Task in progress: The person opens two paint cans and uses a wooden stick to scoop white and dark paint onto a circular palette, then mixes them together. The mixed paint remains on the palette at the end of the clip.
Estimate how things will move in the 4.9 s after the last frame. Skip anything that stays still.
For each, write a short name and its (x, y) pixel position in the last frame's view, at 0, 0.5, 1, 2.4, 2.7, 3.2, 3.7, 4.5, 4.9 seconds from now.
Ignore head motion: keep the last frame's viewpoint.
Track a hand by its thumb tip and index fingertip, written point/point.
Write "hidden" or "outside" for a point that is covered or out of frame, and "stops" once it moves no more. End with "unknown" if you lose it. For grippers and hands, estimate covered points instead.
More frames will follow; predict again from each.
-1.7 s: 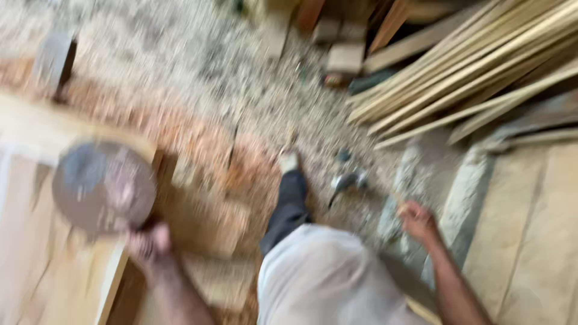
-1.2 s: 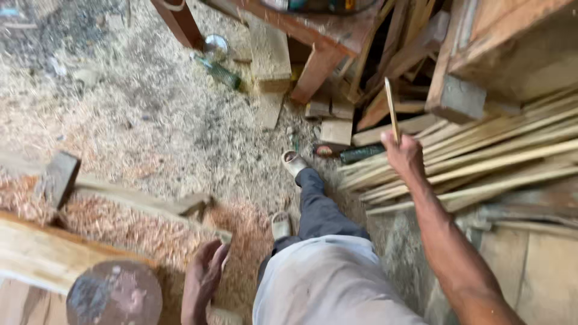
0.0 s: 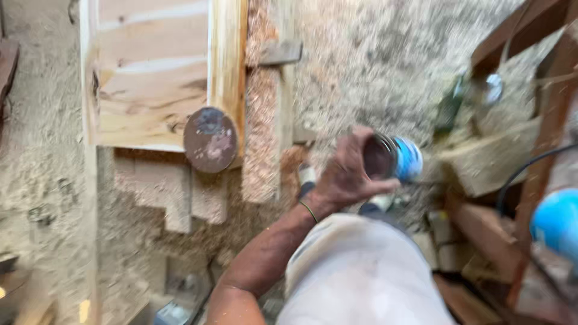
wooden mixing stick: hidden (264, 130) (172, 179) (156, 146) (186, 130) (242, 100) (290, 105) (264, 126) (277, 117)
blue can of white paint: hidden (255, 154) (181, 173) (198, 168) (198, 168) (182, 171) stops
blue can of dark paint: (394, 158) (167, 202) (160, 201) (159, 205) (159, 205) (159, 205) (159, 205) (187, 202) (196, 203)
metal lid with white paint: hidden (278, 143) hidden (207, 170) (205, 171) (155, 186) (158, 142) stops
metal lid with dark paint: (377, 157) (178, 209) hidden (169, 207) (169, 207) (169, 207) (173, 206) (180, 206) (163, 199)
left hand: (395, 188)/(372, 131) (212, 202)/(172, 201) (205, 206)/(169, 197) (208, 183)/(184, 159) (206, 182)/(186, 162) (149, 180)/(139, 186) (157, 145)/(130, 138) (192, 215)/(170, 199) (170, 201)/(166, 193)

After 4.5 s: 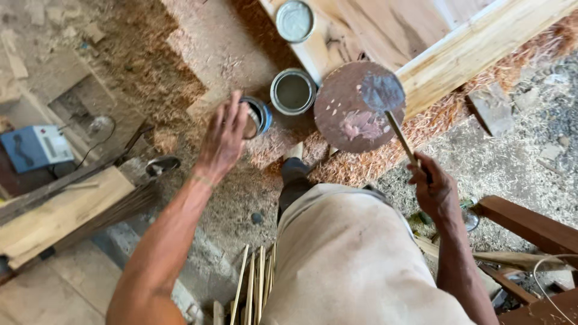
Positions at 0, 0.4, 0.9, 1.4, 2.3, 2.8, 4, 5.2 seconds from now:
round brown palette: (359, 107) (359, 107) (359, 107) (359, 107) (352, 109) (357, 112) (364, 111) (374, 102)
wooden mixing stick: (404, 144) (427, 158) (435, 167) (423, 137) (475, 149) (406, 152) (456, 139) (388, 113)
blue can of white paint: (294, 92) (294, 92) (294, 92) (294, 92) (294, 92) (294, 92) (294, 92) (337, 89)
metal lid with dark paint: (249, 119) (221, 75) (247, 48) stops
left hand: (240, 131)/(246, 102) (229, 90)/(224, 67) (269, 152)/(229, 101) (270, 138)/(231, 114) (330, 120)/(322, 110) (335, 127)/(328, 114) (327, 140)/(352, 127) (341, 113)/(319, 71)
right hand: (420, 169)/(416, 155) (435, 186)/(437, 170) (442, 194)/(445, 182) (415, 157)/(415, 157) (464, 158)/(450, 158) (420, 169)/(416, 180) (460, 164)/(447, 161) (400, 141)/(398, 120)

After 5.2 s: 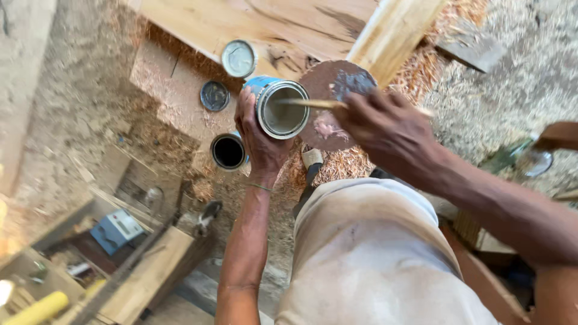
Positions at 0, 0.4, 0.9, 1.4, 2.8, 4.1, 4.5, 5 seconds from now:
wooden mixing stick: (334, 106) (317, 116) (337, 110) (347, 110) (352, 122) (318, 98) (317, 102) (317, 94)
blue can of white paint: (277, 106) (307, 111) (332, 105) (335, 103) (331, 104) (297, 80) (290, 86) (292, 83)
left hand: (300, 121)/(253, 99) (322, 130)/(279, 93) (331, 125)/(313, 80) (335, 131)/(319, 79) (335, 121)/(320, 92) (306, 97)/(284, 72) (286, 95)/(288, 81) (303, 100)/(271, 74)
right hand: (357, 126)/(346, 108) (346, 127)/(348, 118) (357, 126)/(352, 114) (367, 125)/(360, 111) (363, 133)/(361, 130) (333, 105)/(324, 110) (329, 106)/(322, 110) (326, 116)/(322, 103)

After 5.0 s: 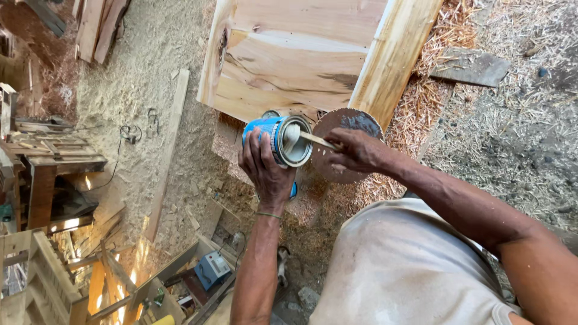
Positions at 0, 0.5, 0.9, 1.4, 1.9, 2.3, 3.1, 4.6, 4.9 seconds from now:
wooden mixing stick: (320, 142) (326, 149) (334, 149) (369, 133) (392, 136) (401, 139) (390, 155) (377, 139) (375, 143)
blue can of white paint: (278, 140) (289, 141) (309, 143) (298, 159) (318, 166) (324, 162) (328, 162) (308, 150) (295, 152)
left hand: (302, 149)/(265, 137) (315, 156)/(274, 137) (336, 159)/(282, 140) (322, 168)/(276, 160) (341, 174)/(299, 166) (349, 166)/(308, 157) (357, 167)/(315, 155) (337, 159)/(295, 140) (319, 165)/(281, 141)
right hand: (328, 158)/(329, 148) (336, 155)/(336, 156) (343, 159)/(337, 161) (381, 143)/(382, 142) (403, 140)/(411, 139) (412, 134)/(424, 153) (397, 166)/(400, 161) (394, 140)/(416, 138) (394, 150)/(402, 145)

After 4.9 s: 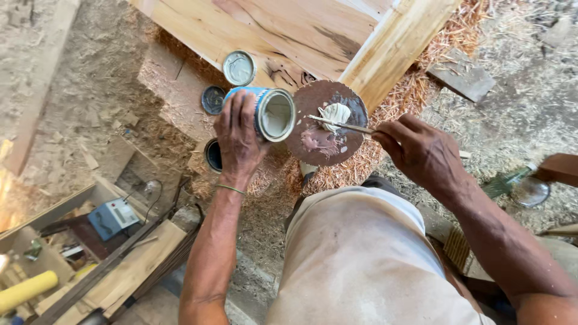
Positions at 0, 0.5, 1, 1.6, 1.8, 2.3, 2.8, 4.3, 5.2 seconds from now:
wooden mixing stick: (357, 128) (347, 130) (363, 134) (321, 129) (326, 118) (309, 116) (321, 118) (364, 153) (364, 150)
blue can of white paint: (262, 113) (279, 120) (287, 113) (301, 106) (292, 96) (279, 95) (295, 111) (199, 102) (191, 130)
metal lid with white paint: (239, 69) (239, 69) (239, 69) (239, 69) (239, 69) (239, 69) (239, 69) (239, 69) (161, 98)
left hand: (283, 133)/(250, 96) (292, 141)/(266, 96) (292, 129)/(294, 97) (312, 130)/(302, 94) (300, 122)/(265, 75) (294, 117)/(275, 84) (318, 135)/(262, 102) (245, 110)/(229, 97) (187, 97)/(146, 86)
right hand: (377, 142)/(382, 137) (355, 143)/(358, 134) (322, 125)/(326, 114) (331, 132)/(333, 135) (336, 135)/(338, 128) (316, 134)/(313, 132) (345, 130)/(339, 132) (375, 162)/(378, 178) (379, 163)/(382, 171)

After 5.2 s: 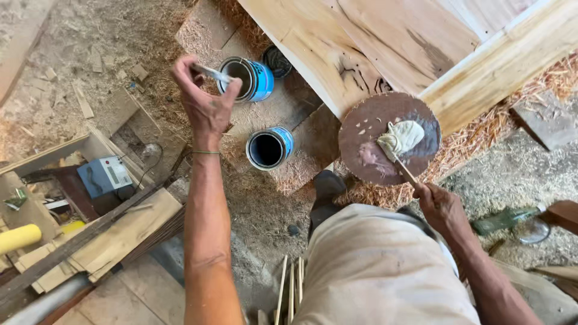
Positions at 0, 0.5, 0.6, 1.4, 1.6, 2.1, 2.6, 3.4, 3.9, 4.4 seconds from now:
wooden mixing stick: (404, 170) (403, 171) (404, 169) (404, 180) (440, 187) (428, 167) (467, 156) (447, 176) (434, 219) (376, 199)
blue can of dark paint: (269, 148) (269, 148) (269, 148) (269, 148) (269, 148) (269, 148) (269, 148) (278, 127) (334, 175) (364, 204)
metal lid with white paint: (212, 73) (235, 77) (237, 73) (226, 104) (223, 113) (223, 113) (223, 113) (223, 113) (223, 113) hidden
metal lid with dark paint: (277, 61) (277, 61) (277, 61) (277, 61) (265, 71) (239, 90) (335, 80) stops
left hand: (236, 76)/(192, 52) (263, 89)/(215, 66) (272, 83)/(223, 51) (257, 95)/(227, 67) (269, 80)/(268, 45) (260, 87)/(236, 75) (332, 57)/(301, 54) (300, 136)/(260, 119) (348, 177)/(311, 163) (365, 199)/(361, 199)
right hand: (420, 188)/(417, 195) (422, 182)/(416, 200) (425, 186)/(417, 203) (425, 184)/(413, 209) (457, 201)/(434, 218) (432, 180)/(418, 191) (470, 188)/(459, 178) (462, 202)/(463, 184) (475, 253)/(467, 240) (396, 214)/(404, 212)

